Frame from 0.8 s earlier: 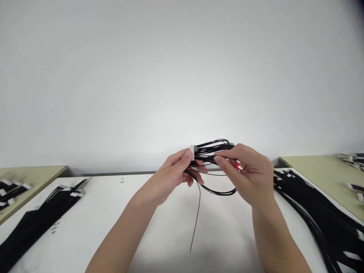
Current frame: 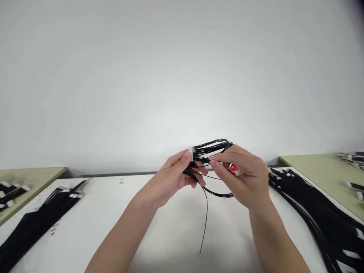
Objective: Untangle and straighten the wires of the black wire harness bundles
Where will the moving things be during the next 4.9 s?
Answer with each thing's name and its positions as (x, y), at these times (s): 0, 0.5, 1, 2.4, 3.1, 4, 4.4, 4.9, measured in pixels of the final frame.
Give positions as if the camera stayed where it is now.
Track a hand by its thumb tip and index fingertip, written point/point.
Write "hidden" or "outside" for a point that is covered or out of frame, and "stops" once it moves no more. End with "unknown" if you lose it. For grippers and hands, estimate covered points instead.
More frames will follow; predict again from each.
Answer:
black wire harness with white connectors: (206, 158) (207, 156) (206, 156) (209, 149) (211, 155) (212, 156) (211, 157) (206, 154)
left hand: (193, 150)/(201, 166) (196, 153)/(204, 168) (196, 152)/(202, 169) (182, 143)/(193, 156) (191, 146)/(199, 160) (196, 154)/(205, 166) stops
right hand: (216, 162)/(212, 167) (213, 161)/(209, 165) (212, 162)/(208, 169) (254, 165)/(247, 161) (287, 138)/(288, 133) (225, 165)/(227, 174) (225, 165)/(226, 174) (211, 162)/(209, 165)

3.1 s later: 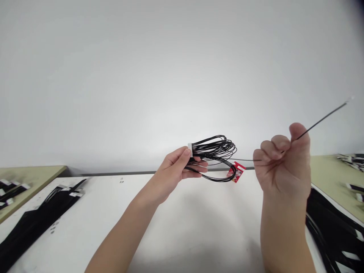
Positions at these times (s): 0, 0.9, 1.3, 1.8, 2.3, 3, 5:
black wire harness with white connectors: (212, 155) (213, 157) (212, 157) (207, 155) (203, 151) (219, 177) hidden
left hand: (192, 146)/(199, 160) (197, 154)/(206, 166) (198, 154)/(207, 166) (197, 154)/(207, 165) (188, 150)/(197, 161) (196, 168)/(204, 164) unknown
right hand: (289, 139)/(290, 135) (226, 166)/(228, 175) (226, 165)/(226, 174) (212, 163)/(210, 165) (205, 162)/(210, 148) (274, 138)/(255, 158) unknown

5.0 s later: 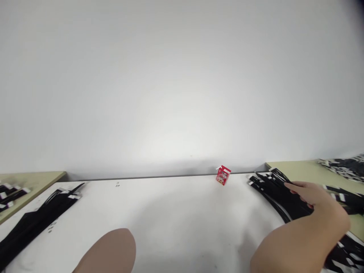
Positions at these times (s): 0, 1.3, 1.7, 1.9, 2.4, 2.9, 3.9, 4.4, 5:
black wire harness with white connectors: hidden hidden hidden hidden (131, 158) (137, 165) (176, 192) (174, 198) (171, 189)

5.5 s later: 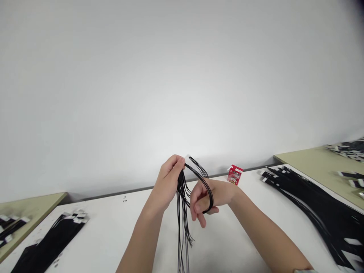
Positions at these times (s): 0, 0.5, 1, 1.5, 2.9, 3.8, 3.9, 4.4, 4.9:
black wire harness with white connectors: (185, 196) (183, 183) (190, 187) (187, 183) (172, 171) (200, 192) (197, 186) (189, 172) (196, 182)
left hand: (185, 156)/(182, 170) (175, 158)/(177, 169) (186, 161)/(187, 172) (171, 152)/(174, 161) (152, 149)/(154, 157) (183, 159)/(187, 169) (181, 157)/(183, 168) (171, 151)/(175, 158) (176, 152)/(179, 159)
right hand: (191, 213)/(193, 220) (185, 196)/(193, 195) (182, 209)/(190, 207) (182, 196)/(192, 180) (204, 174)/(200, 171) (209, 149)/(206, 159) (210, 150)/(203, 154) (198, 176)/(200, 183) (202, 161)/(200, 168)

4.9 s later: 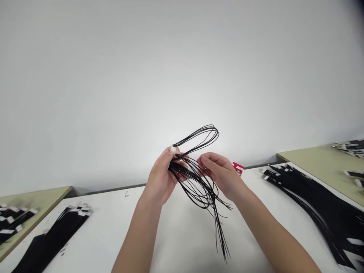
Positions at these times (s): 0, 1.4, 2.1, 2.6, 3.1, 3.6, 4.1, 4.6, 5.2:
black wire harness with white connectors: (196, 178) (199, 176) (203, 181) (201, 179) (200, 182) (200, 182) (201, 183) (200, 179) (203, 181)
left hand: (176, 149)/(179, 156) (182, 151)/(185, 158) (187, 155)/(191, 162) (180, 149)/(184, 156) (186, 152)/(188, 162) (187, 153)/(189, 163) (188, 155)/(191, 163) (191, 157)/(195, 167) (193, 160)/(196, 170)
right hand: (202, 157)/(200, 165) (194, 169)/(196, 169) (196, 164)/(200, 165) (246, 147)/(248, 136) (239, 156)/(243, 153) (215, 166)/(208, 164) (216, 167)/(210, 166) (213, 162)/(213, 168) (211, 160)/(210, 168)

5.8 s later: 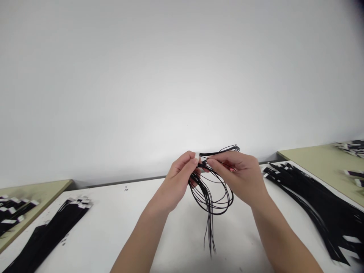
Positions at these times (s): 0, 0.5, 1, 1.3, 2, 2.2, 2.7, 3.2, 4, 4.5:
black wire harness with white connectors: (210, 184) (206, 177) (206, 177) (204, 174) (207, 175) (207, 175) (207, 175) (208, 176) (207, 170) (207, 166)
left hand: (199, 156)/(200, 167) (189, 148)/(188, 158) (187, 148)/(189, 155) (181, 147)/(186, 152) (184, 149)/(189, 154) (186, 148)/(189, 157) (191, 152)/(193, 161) (196, 155)/(195, 164) (194, 156)/(198, 167) (195, 157)/(199, 163)
right hand: (210, 161)/(208, 162) (218, 160)/(222, 166) (221, 148)/(234, 148) (202, 178)/(207, 181) (259, 143)/(249, 142) (287, 136)/(267, 140) (222, 164)/(217, 165) (220, 163)/(216, 167) (218, 159)/(224, 172) (217, 159)/(223, 171)

